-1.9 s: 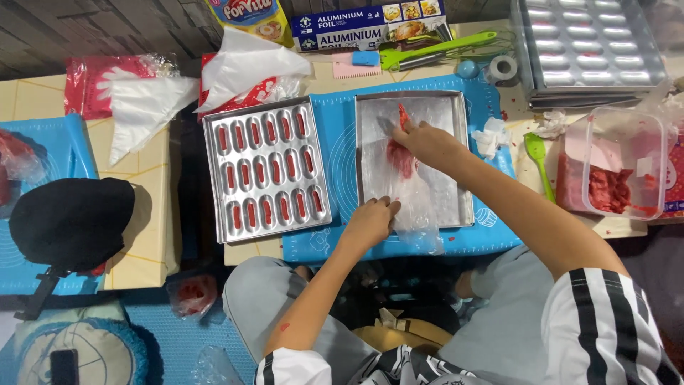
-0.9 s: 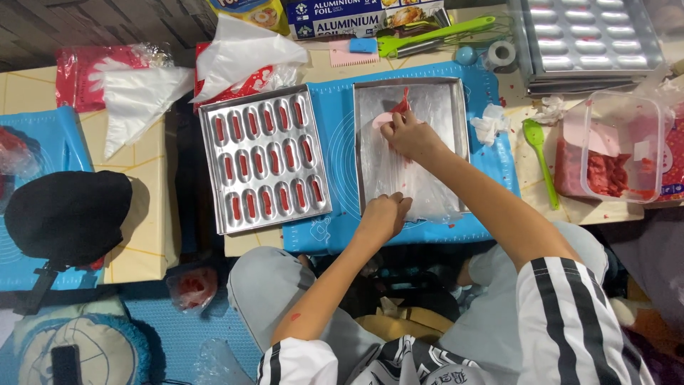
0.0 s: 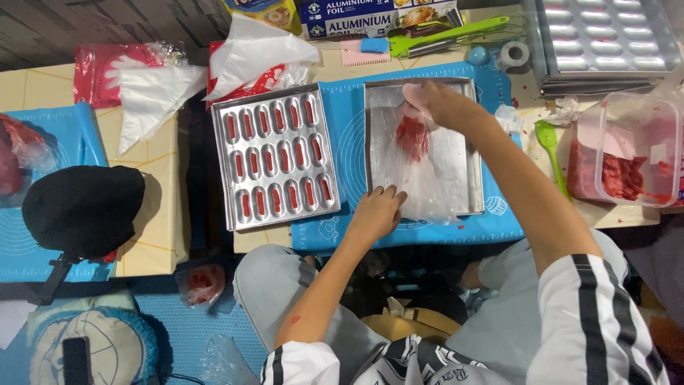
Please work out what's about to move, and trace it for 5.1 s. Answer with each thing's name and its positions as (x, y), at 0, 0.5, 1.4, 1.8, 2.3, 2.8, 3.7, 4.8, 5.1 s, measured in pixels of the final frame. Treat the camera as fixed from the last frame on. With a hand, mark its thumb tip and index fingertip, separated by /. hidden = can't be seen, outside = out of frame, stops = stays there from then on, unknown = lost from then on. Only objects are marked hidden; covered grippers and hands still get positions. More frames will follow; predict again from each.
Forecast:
clear piping bag with red batter: (413, 148) (414, 144) (414, 155) (414, 151) (412, 145) (414, 149) (411, 131) (410, 144) (407, 129)
pink plastic dough scraper: (414, 97) (418, 184) (410, 128) (401, 120) (408, 129) (425, 119) (403, 146) (413, 122) (397, 143)
left hand: (395, 210)/(402, 197) (393, 203)/(404, 198) (393, 211)/(417, 185) (390, 195)/(412, 186) (428, 177)/(417, 187) (434, 173)/(401, 148) (409, 196)/(417, 180) (398, 195)/(392, 174) (387, 203)/(382, 181)
right hand: (417, 106)/(412, 95) (440, 189)/(430, 187) (436, 132)/(427, 123) (419, 129)/(410, 116) (428, 141)/(418, 133) (430, 118)/(441, 115) (419, 158)/(410, 149) (428, 131)/(427, 121) (411, 146)/(404, 140)

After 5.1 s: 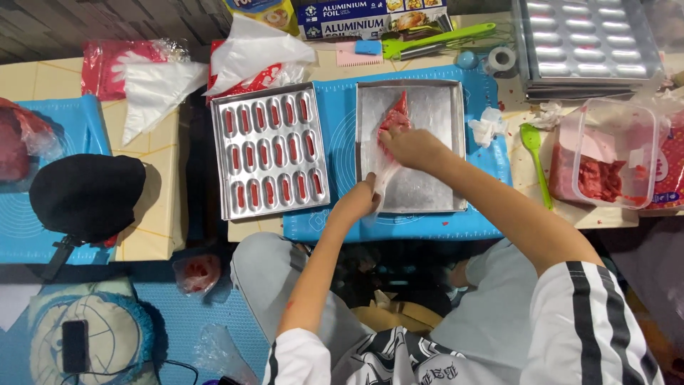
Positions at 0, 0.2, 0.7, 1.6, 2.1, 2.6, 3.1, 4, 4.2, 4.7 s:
clear piping bag with red batter: (393, 126) (392, 134) (388, 128) (389, 145) (389, 136) (384, 140) (383, 134) stops
pink plastic dough scraper: (383, 139) (373, 146) (369, 141) (400, 119) (368, 168) (365, 163) (362, 151) (386, 156) (381, 173) (375, 160)
left hand: (373, 197)/(369, 176) (372, 196)/(375, 189) (372, 193)/(378, 186) (372, 193)/(375, 186) (372, 197)/(373, 188) (370, 194)/(378, 190) (371, 193)/(376, 194) (373, 196)/(371, 191) (373, 197)/(375, 194) (374, 196)/(379, 193)
right hand: (397, 142)/(390, 136) (393, 154)/(386, 149) (380, 150)/(376, 145) (408, 119)/(416, 115) (386, 178)/(381, 172) (377, 177)/(377, 167) (367, 163)/(372, 155) (398, 162)/(394, 154) (398, 185)/(392, 176) (392, 170)/(387, 162)

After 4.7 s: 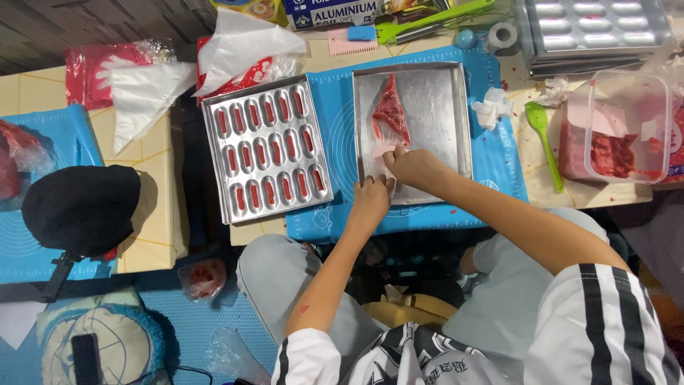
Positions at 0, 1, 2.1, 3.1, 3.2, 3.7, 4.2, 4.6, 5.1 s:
clear piping bag with red batter: (391, 123) (391, 124) (389, 114) (401, 123) (401, 128) (393, 134) (394, 153) (381, 161) (377, 171)
pink plastic dough scraper: (384, 153) (371, 161) (367, 129) (513, 114) stops
left hand: (384, 191)/(389, 187) (384, 195)/(391, 197) (389, 193)/(391, 195) (404, 199)/(408, 189) (410, 200)/(413, 190) (428, 211)/(430, 197) (387, 158)/(390, 150) (390, 168)/(393, 157) (382, 160)/(384, 149)
right hand: (401, 162)/(396, 154) (396, 164)/(385, 162) (388, 141)/(378, 131) (412, 155)/(421, 155) (415, 141)/(412, 152) (403, 139)/(401, 158) (402, 177)/(408, 181) (401, 189)/(396, 182) (392, 198)/(397, 196)

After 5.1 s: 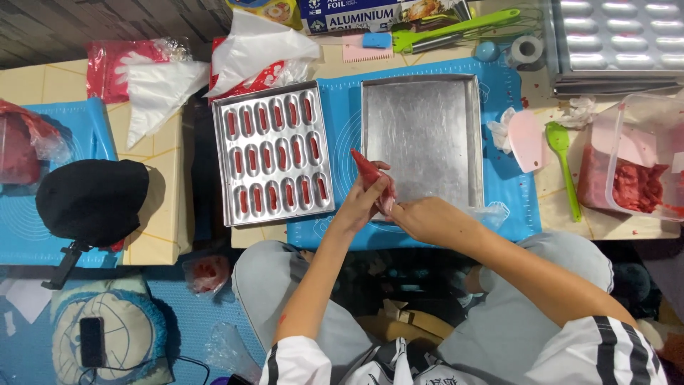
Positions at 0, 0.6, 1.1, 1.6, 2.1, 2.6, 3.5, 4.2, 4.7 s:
clear piping bag with red batter: (378, 186) (381, 195) (384, 194) (393, 208) (428, 173) (428, 162) (374, 126) (367, 122) (368, 123)
left hand: (383, 176)/(388, 164) (372, 170)/(400, 169) (360, 163)/(397, 164) (378, 179)/(408, 179) (381, 203)/(376, 175) (389, 220)/(385, 211) (394, 220)/(394, 210) (395, 224)/(392, 214) (381, 214)/(376, 186)
right hand: (392, 215)/(398, 213) (394, 224)/(414, 225) (382, 208)/(391, 218) (397, 200)/(392, 217) (431, 157)/(420, 185) (426, 144)/(414, 156) (366, 132)/(384, 126) stops

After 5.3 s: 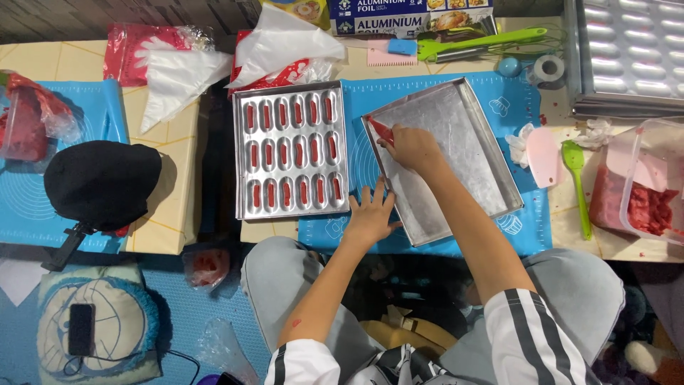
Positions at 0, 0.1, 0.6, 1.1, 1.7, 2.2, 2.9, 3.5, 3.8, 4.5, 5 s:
clear piping bag with red batter: (385, 133) (385, 134) (385, 135) (386, 135) (387, 137) (389, 138) (389, 139) (389, 141) (390, 141) stops
right hand: (382, 140)/(400, 138) (382, 139)/(400, 138) (383, 140)/(400, 139) (383, 142)/(402, 140) (386, 141)/(401, 140) (388, 143)/(401, 139) (388, 143)/(400, 139) (391, 145)/(400, 141) (392, 147)/(399, 141) stops

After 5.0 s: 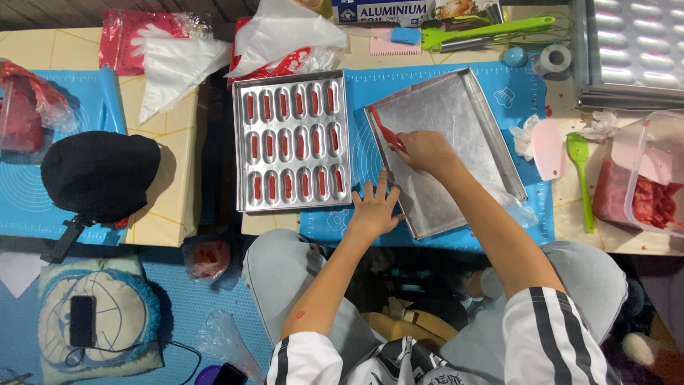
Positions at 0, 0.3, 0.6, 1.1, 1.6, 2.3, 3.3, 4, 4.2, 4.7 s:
clear piping bag with red batter: (394, 140) (395, 141) (394, 141) (397, 143) (398, 144) (399, 146) (411, 152) (393, 111) stops
right hand: (397, 145)/(405, 142) (396, 145)/(405, 143) (397, 147)/(404, 142) (398, 149)/(405, 144) (400, 151)/(406, 144) (401, 151)/(406, 145) (402, 158)/(405, 159) (386, 114)/(406, 116) stops

